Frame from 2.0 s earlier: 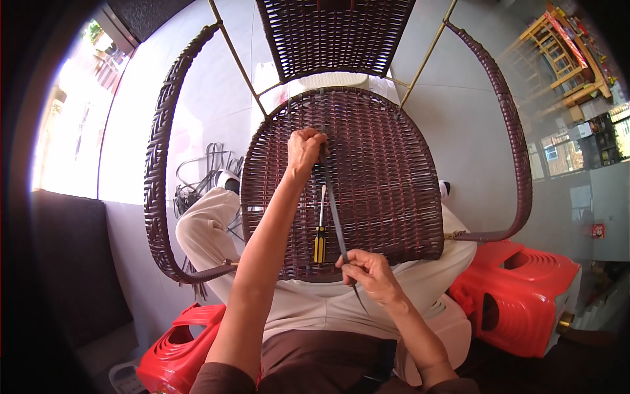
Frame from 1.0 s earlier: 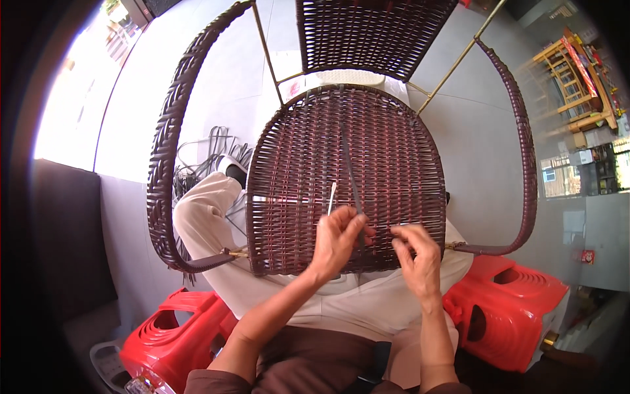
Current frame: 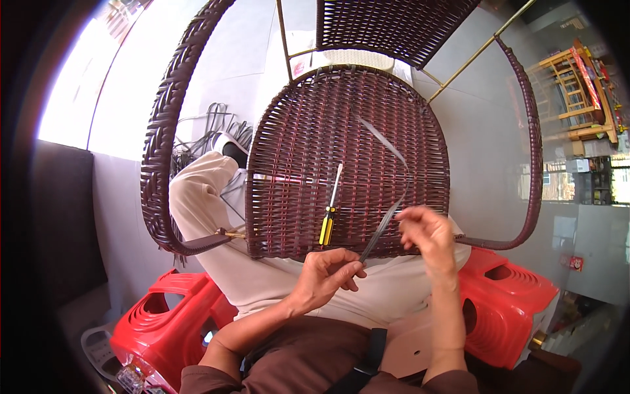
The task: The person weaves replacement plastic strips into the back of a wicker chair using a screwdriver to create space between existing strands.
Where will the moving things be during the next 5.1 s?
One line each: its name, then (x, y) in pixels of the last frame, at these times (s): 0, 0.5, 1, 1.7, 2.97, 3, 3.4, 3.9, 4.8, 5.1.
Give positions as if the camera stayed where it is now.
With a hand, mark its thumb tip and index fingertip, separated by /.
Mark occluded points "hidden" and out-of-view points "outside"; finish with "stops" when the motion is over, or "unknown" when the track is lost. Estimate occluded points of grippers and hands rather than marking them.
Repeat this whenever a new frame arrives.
yellow and black screwdriver: (331, 208) (331, 208) (329, 202) (335, 140) (346, 141) (346, 141) (347, 143) (346, 144) (341, 152) (341, 144)
dark gray plastic strip: (408, 177) (436, 140) (440, 103) (429, 89) (408, 91) (407, 92) (379, 62) (380, 57) (377, 63) (377, 62)
left hand: (359, 264)/(361, 266) (353, 236)/(349, 225) (330, 213)/(323, 205) (338, 145)/(332, 136) (348, 147)/(340, 140) (348, 147)/(340, 140) (350, 148)/(342, 137) (351, 150)/(343, 138) (344, 160)/(338, 151) (341, 149)/(336, 145)
right hand: (401, 223)/(399, 218) (406, 213)/(404, 212) (521, 119)/(517, 111) (498, 78)/(496, 78) (446, 69)/(445, 68) (436, 68)/(435, 68) (351, 86)/(354, 87) (351, 86)/(353, 88) (348, 95)/(352, 98) (347, 94)/(349, 97)

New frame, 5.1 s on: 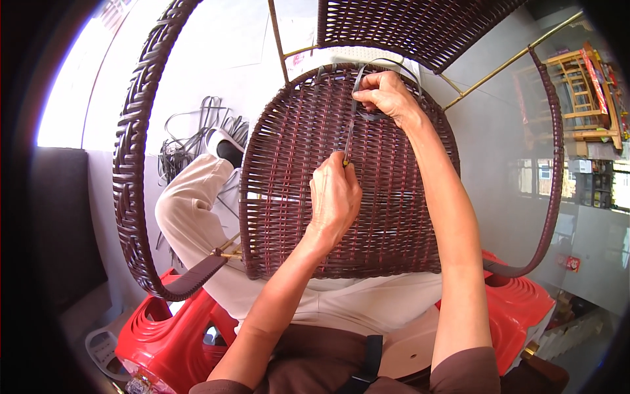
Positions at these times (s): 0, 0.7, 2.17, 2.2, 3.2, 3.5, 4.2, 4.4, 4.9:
dark gray plastic strip: (390, 60) (387, 61) (388, 59) (388, 60) (386, 63) (386, 62) (383, 62) (384, 62) (377, 65)
left hand: (347, 163)/(341, 156) (349, 161)/(345, 159) (353, 174)/(345, 163) stops

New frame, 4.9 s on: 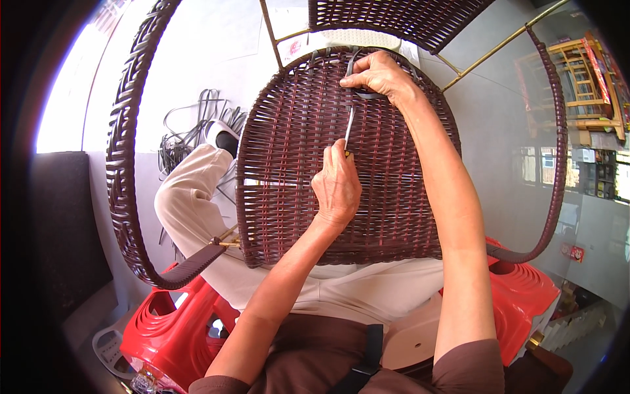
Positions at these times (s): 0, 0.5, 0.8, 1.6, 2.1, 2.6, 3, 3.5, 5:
yellow and black screwdriver: (346, 147) (341, 158) (338, 158) (338, 142) (342, 140) (342, 152) stops
dark gray plastic strip: (372, 48) (355, 57) (353, 55) (369, 46) (368, 47) (366, 47) (364, 47) (364, 46) (354, 53)
left hand: (348, 156)/(343, 143) (343, 168)/(338, 159) (340, 169)/(335, 161) (337, 154)/(332, 149) (342, 151)/(336, 152) (342, 158)/(339, 152) (344, 160)/(340, 151) (346, 161)/(340, 148) (342, 159)/(338, 156)

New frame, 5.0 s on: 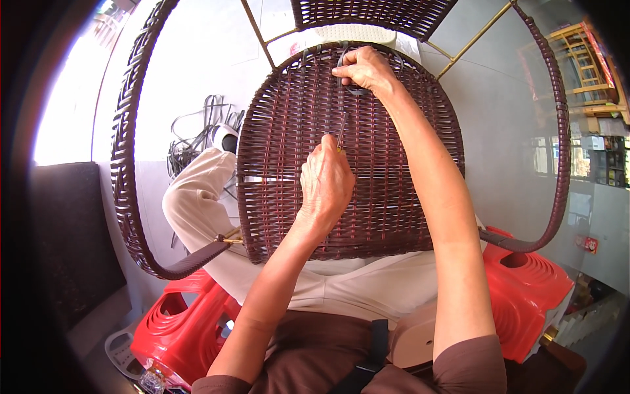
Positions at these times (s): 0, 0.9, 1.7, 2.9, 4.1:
yellow and black screwdriver: (340, 145) (339, 151) hidden (344, 147) (286, 179)
dark gray plastic strip: (345, 49) (344, 49) (340, 50) (336, 62) (366, 83)
right hand: (332, 74)/(337, 76) (331, 72)/(337, 75) (328, 72)/(336, 75) (329, 81)/(335, 80) (342, 115)/(352, 114)

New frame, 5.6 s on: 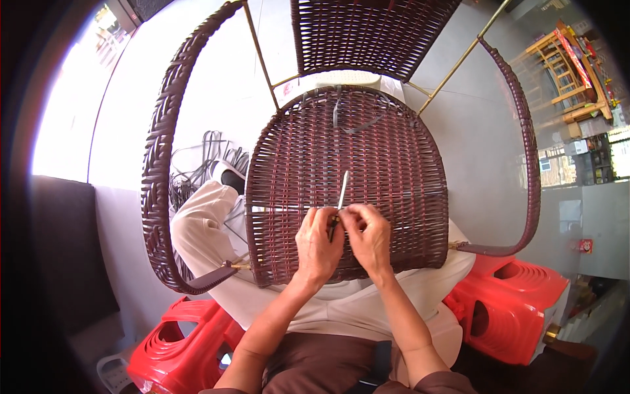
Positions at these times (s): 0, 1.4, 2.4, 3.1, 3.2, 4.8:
yellow and black screwdriver: (339, 211) (371, 162) (370, 160) (371, 166) (372, 167) (403, 208)
dark gray plastic strip: (354, 123) (354, 123) (354, 123) (344, 127) (345, 128) (348, 161)
left hand: (338, 225)/(334, 215) (327, 161)/(324, 154) (327, 161)/(326, 154) (330, 155)/(331, 148) (331, 154)/(333, 147) (341, 218)/(344, 214)
right hand: (349, 209)/(351, 207) (373, 163)/(376, 175) (371, 162)/(370, 165) (365, 168)/(363, 167) (366, 168)/(363, 167) (352, 183)/(347, 183)

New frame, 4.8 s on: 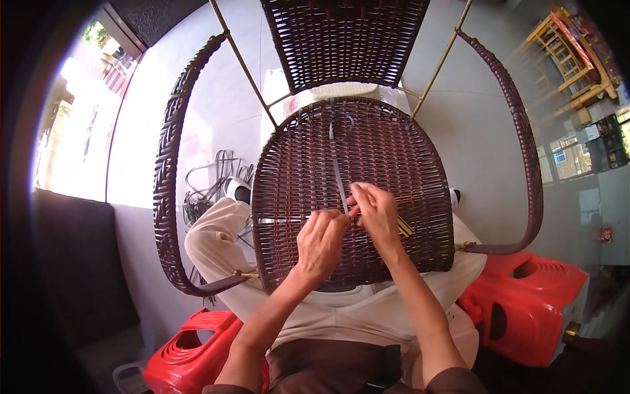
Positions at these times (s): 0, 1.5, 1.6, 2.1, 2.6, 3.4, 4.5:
dark gray plastic strip: (337, 169) (339, 155) (338, 157) (336, 170) (336, 174) (353, 203) (353, 220)
left hand: (341, 224)/(343, 220) (337, 174)/(336, 168) (335, 173)/(334, 168) (330, 164)/(327, 156) (323, 133)/(328, 134) (329, 128)/(327, 138) (333, 129)/(329, 136)
right hand: (352, 190)/(348, 191) (336, 194)/(329, 200) (336, 194)/(329, 199) (336, 194)/(329, 200) (338, 194)/(329, 197) (364, 240)/(355, 243) (366, 269)/(357, 271)

